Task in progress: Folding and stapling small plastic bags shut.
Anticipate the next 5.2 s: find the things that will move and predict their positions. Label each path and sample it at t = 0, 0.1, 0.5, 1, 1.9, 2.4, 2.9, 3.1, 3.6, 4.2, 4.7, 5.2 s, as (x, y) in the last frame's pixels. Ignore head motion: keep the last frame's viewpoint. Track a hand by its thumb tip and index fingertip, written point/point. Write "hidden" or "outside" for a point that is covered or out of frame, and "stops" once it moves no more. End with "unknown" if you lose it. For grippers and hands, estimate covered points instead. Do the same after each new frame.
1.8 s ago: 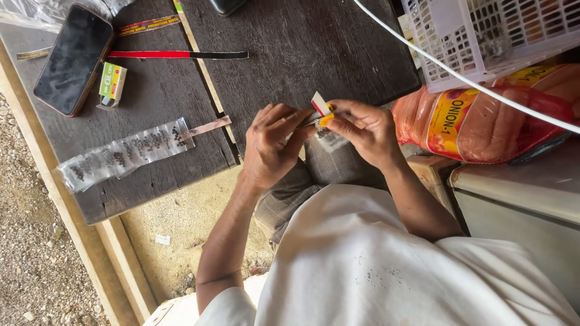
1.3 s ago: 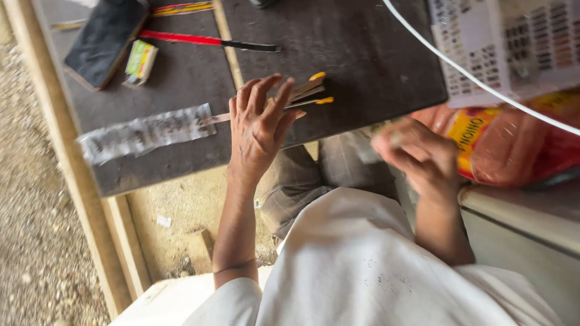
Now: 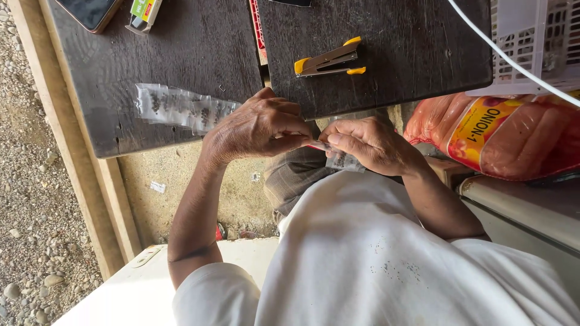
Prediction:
yellow and metal stapler: (330, 62) (330, 62) (339, 56) (294, 167) (298, 161) (300, 156) (291, 154) (287, 153) (277, 174) (359, 43) (354, 33) (354, 33)
long strip of stapled peppercorn bags: (198, 111) (198, 110) (201, 110) (213, 110) (206, 117) (210, 113) (210, 107) (208, 104) (222, 106) (227, 112) (301, 150) (249, 140)
small plastic bag with cardboard tab: (341, 158) (340, 159) (343, 158) (332, 155) hidden hidden (320, 165) (318, 163) (331, 162) (338, 131) (326, 192) (293, 183)
left hand: (311, 142)/(308, 141) (313, 145)/(310, 142) (341, 82)/(333, 42) (292, 183)/(289, 158) (301, 174)/(295, 155) (302, 169)/(297, 151) (294, 157)/(295, 152) (291, 157)/(291, 144) (274, 177)/(277, 163) (352, 63)/(356, 19) (339, 220)/(326, 122) (265, 173)/(266, 134)
right hand: (333, 136)/(329, 150) (327, 142)/(325, 146) (330, 135)/(327, 140) (327, 136)/(324, 137) (315, 155)/(314, 153) (315, 161)/(312, 130) (304, 148)/(304, 146) (304, 147)/(300, 139) (318, 145)/(315, 139) (326, 159)/(324, 161) (346, 178)/(332, 180) (398, 123)/(383, 115)

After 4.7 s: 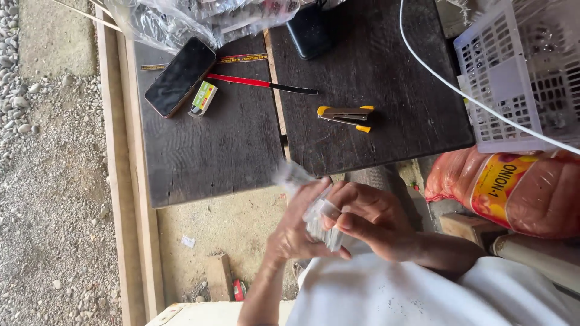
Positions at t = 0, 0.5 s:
long strip of stapled peppercorn bags: (310, 199) (271, 192)
small plastic bag with cardboard tab: (330, 234) (304, 227)
left hand: (346, 263)/(329, 177) (282, 219)/(282, 187)
right hand: (341, 219)/(332, 221) (390, 178)/(379, 172)

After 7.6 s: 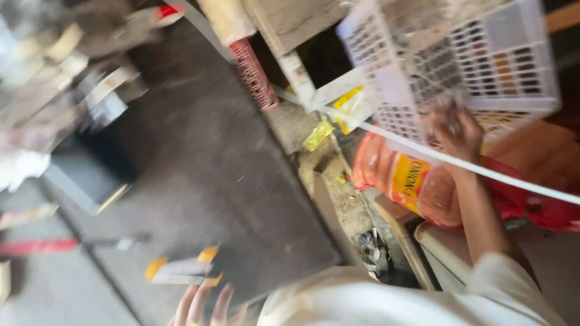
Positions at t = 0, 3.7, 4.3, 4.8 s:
bunch of small clear peppercorn bags: (449, 120) hidden hidden (213, 243)
bunch of small clear peppercorn bags: hidden (376, 35) (388, 36) (435, 152)
right hand: (434, 117)/(441, 111) (373, 43)/(385, 16) (384, 42)/(393, 32) (425, 161)/(430, 148)

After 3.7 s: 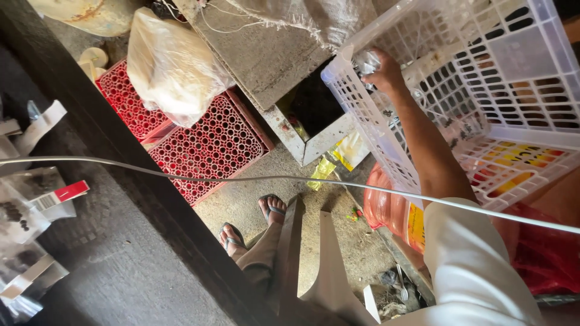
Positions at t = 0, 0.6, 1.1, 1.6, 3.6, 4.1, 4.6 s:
bunch of small clear peppercorn bags: (366, 63) (379, 63) (451, 206) outside outside stops
bunch of small clear peppercorn bags: hidden hidden hidden hidden (405, 114) (413, 122) outside
right hand: (363, 77)/(371, 46) (375, 73)/(384, 62) (439, 225)/(443, 209) outside (391, 130)/(391, 116) (413, 133)/(420, 131) outside

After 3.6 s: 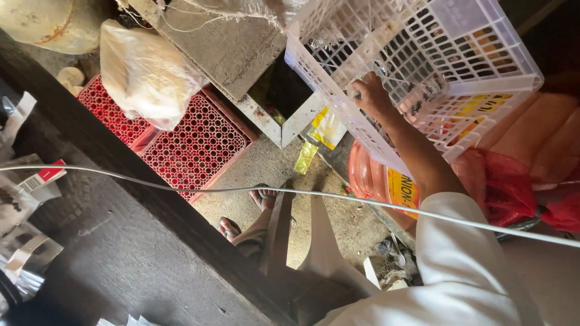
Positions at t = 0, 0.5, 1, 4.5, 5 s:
bunch of small clear peppercorn bags: (364, 83) (371, 87) outside hidden hidden
few small clear peppercorn bags: hidden hidden hidden (423, 99) (408, 104)
right hand: (355, 100)/(352, 87) (373, 99)/(379, 96) outside (385, 120)/(413, 107) (384, 127)/(397, 110)

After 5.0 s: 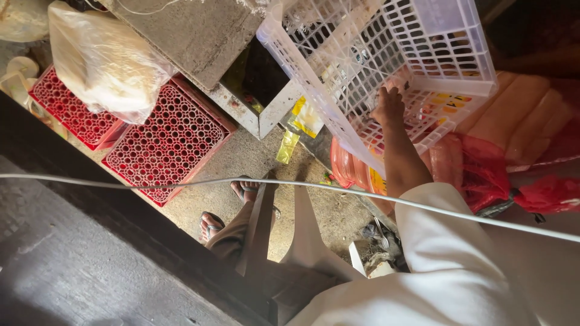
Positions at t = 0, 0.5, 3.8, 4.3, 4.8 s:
few small clear peppercorn bags: (391, 89) (391, 107) hidden hidden hidden
small clear peppercorn bag: hidden hidden (360, 120) (358, 119) (392, 128)
right hand: (367, 114)/(381, 96) (379, 115)/(384, 104) (360, 130)/(364, 102) (357, 125)/(358, 120) (391, 138)/(395, 133)

